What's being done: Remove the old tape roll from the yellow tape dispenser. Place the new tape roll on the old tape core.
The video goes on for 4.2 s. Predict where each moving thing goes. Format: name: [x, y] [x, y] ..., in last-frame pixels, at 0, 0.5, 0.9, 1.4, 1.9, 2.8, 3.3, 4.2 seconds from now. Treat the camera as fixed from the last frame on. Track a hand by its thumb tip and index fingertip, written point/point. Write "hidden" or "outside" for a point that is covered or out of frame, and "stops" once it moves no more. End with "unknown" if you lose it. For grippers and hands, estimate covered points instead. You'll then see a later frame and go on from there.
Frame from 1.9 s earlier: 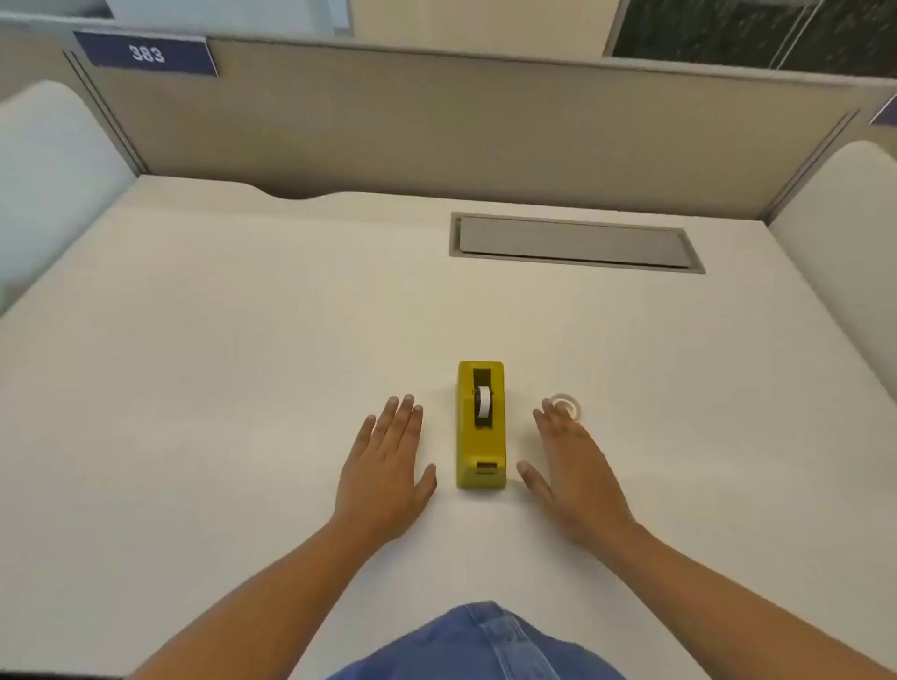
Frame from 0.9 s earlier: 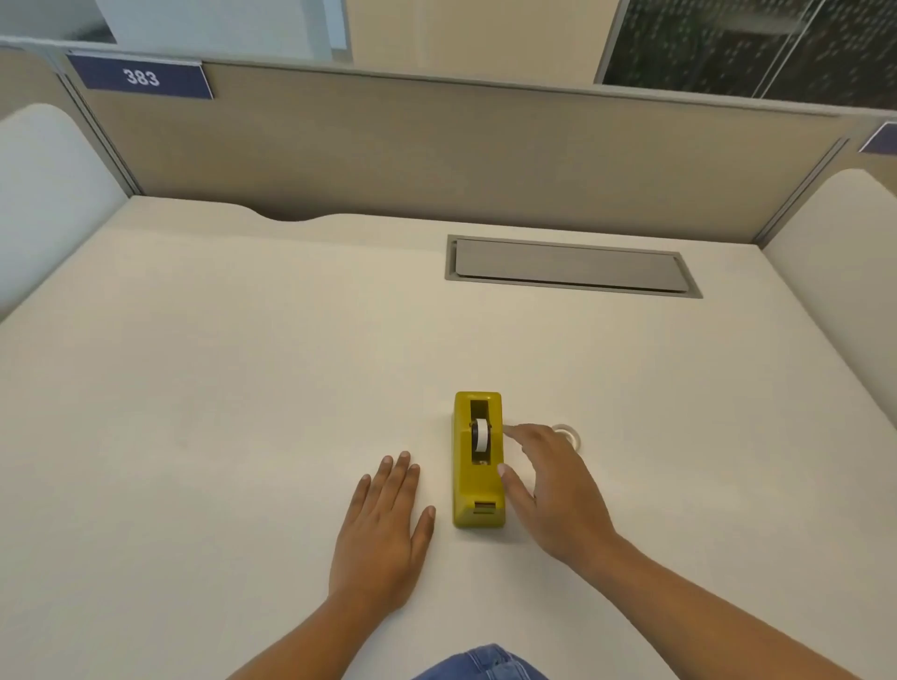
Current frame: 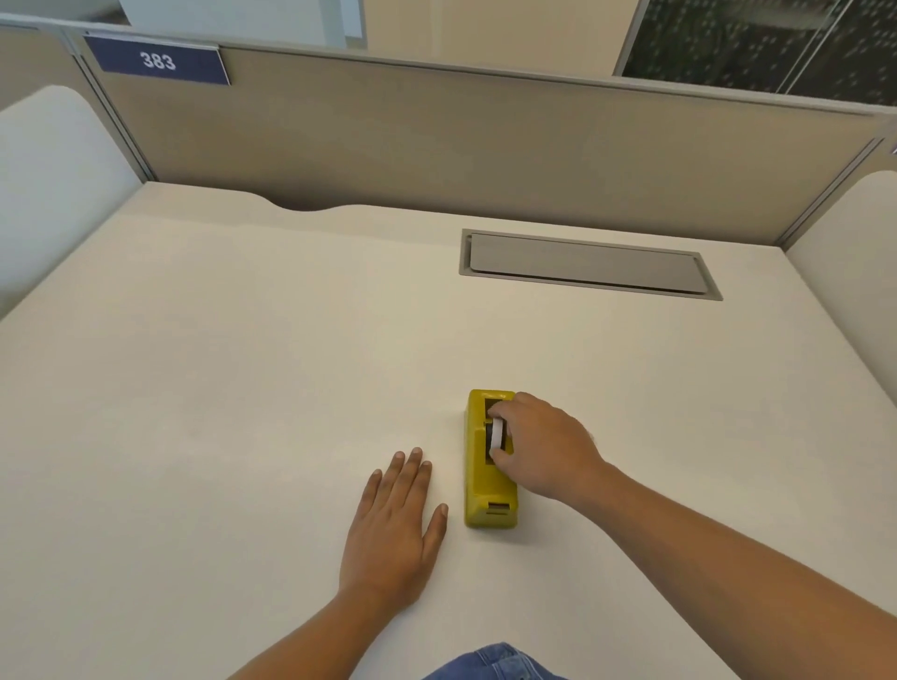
white tape roll: [498, 435] [498, 425] [501, 424] [507, 430] [506, 441] [541, 506] [567, 474] [581, 489]
black tape core: [491, 435] [491, 425] [493, 424] [494, 429] [493, 441] [511, 502] [514, 501] [520, 479]
left hand: [441, 502]/[425, 451] [442, 502]/[426, 453] [442, 501]/[425, 451] [441, 493]/[426, 448] [485, 451]/[493, 422] [493, 506]/[507, 482] [499, 504]/[512, 477] [504, 486]/[506, 477]
right hand: [488, 444]/[485, 409] [496, 432]/[499, 429] [496, 437]/[497, 428] [498, 449]/[498, 438] [498, 462]/[498, 456] [531, 542]/[518, 480] [545, 512]/[558, 454] [565, 510]/[587, 479]

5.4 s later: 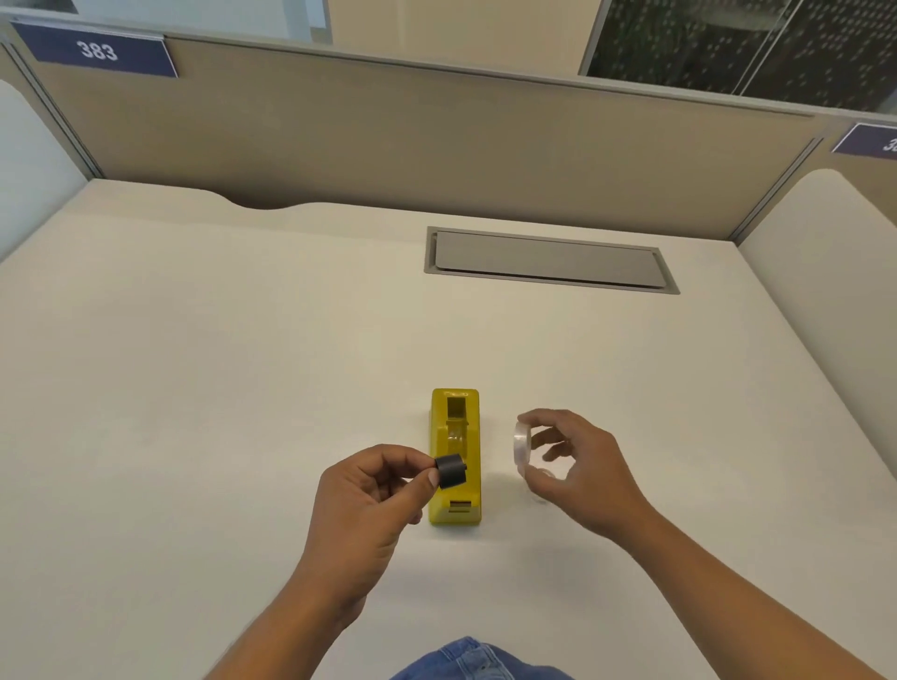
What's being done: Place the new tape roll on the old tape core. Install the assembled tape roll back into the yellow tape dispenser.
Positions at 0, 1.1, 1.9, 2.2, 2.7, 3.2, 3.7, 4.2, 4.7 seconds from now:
black tape core: [450, 471] [476, 512] [478, 504] [476, 498] [477, 490] [478, 474] [468, 431] [464, 413] [464, 419]
clear tape roll: [521, 447] [465, 516] [469, 509] [461, 502] [464, 494] [466, 479] [461, 431] [455, 411] [454, 418]
left hand: [436, 476]/[441, 469] [458, 512]/[462, 499] [460, 506]/[466, 494] [455, 499]/[461, 488] [458, 493]/[461, 480] [457, 479]/[465, 458] [451, 435]/[455, 419] [452, 437]/[445, 395] [457, 426]/[453, 390]
right hand: [520, 461]/[519, 424] [492, 514]/[463, 477] [470, 523]/[465, 474] [478, 522]/[460, 462] [474, 510]/[468, 469] [476, 498]/[474, 460] [464, 444]/[460, 421] [460, 422]/[457, 401] [461, 429]/[457, 409]

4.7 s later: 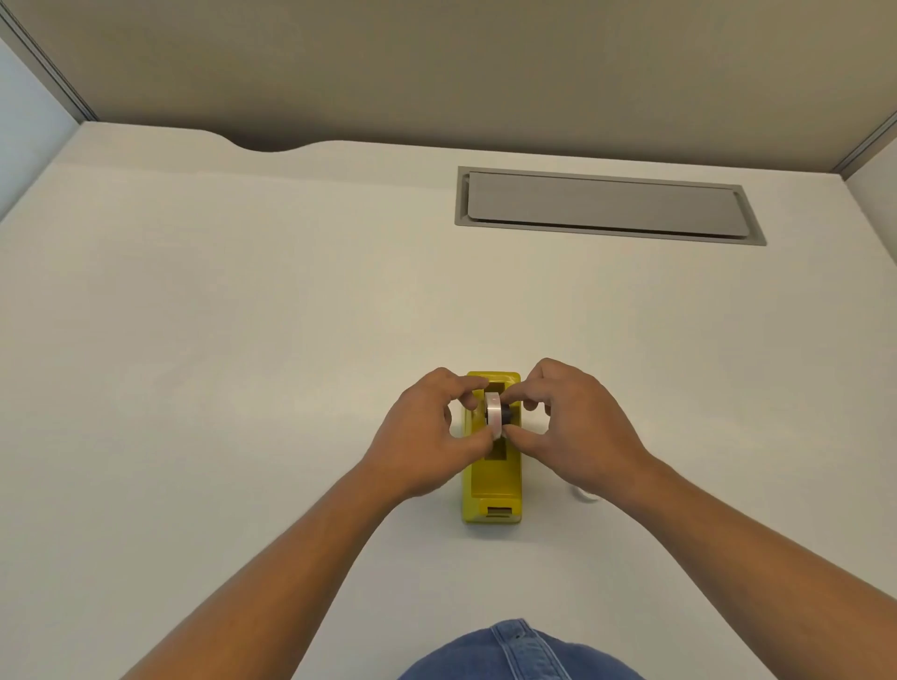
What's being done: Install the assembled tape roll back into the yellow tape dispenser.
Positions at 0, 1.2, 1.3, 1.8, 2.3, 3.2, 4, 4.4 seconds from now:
left hand: [496, 423]/[491, 378] [500, 419]/[500, 389] [500, 411]/[501, 394] [500, 424]/[502, 389] [499, 430]/[503, 398] [508, 426]/[507, 397] [511, 421]/[508, 396] [512, 422]/[506, 385]
right hand: [501, 426]/[496, 400] [514, 421]/[498, 394] [510, 427]/[493, 396] [506, 434]/[493, 400] [491, 427]/[483, 407] [498, 416]/[497, 425] [499, 409]/[495, 415] [509, 424]/[505, 427]

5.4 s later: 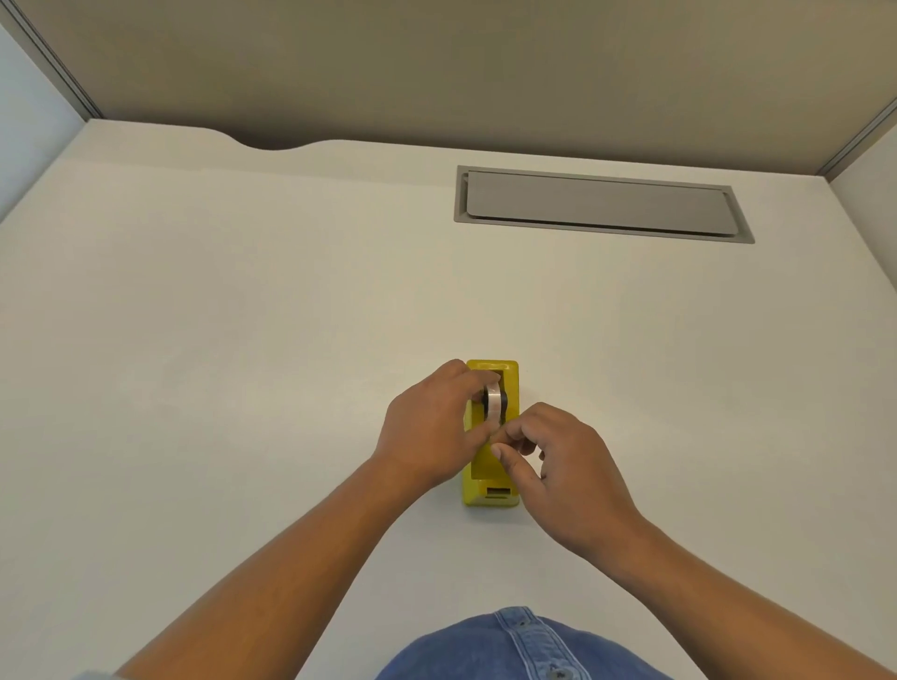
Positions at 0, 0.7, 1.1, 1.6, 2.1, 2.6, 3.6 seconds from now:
left hand: [504, 413]/[498, 370] [506, 429]/[506, 382] [502, 429]/[501, 386] [506, 449]/[503, 385] [507, 500]/[488, 392] [509, 506]/[487, 391] [501, 503]/[485, 392]
right hand: [492, 445]/[491, 444] [495, 436]/[493, 434] [493, 448]/[489, 444] [497, 468]/[497, 467] [494, 498]/[494, 490] [501, 522]/[499, 513] [519, 529]/[518, 521]

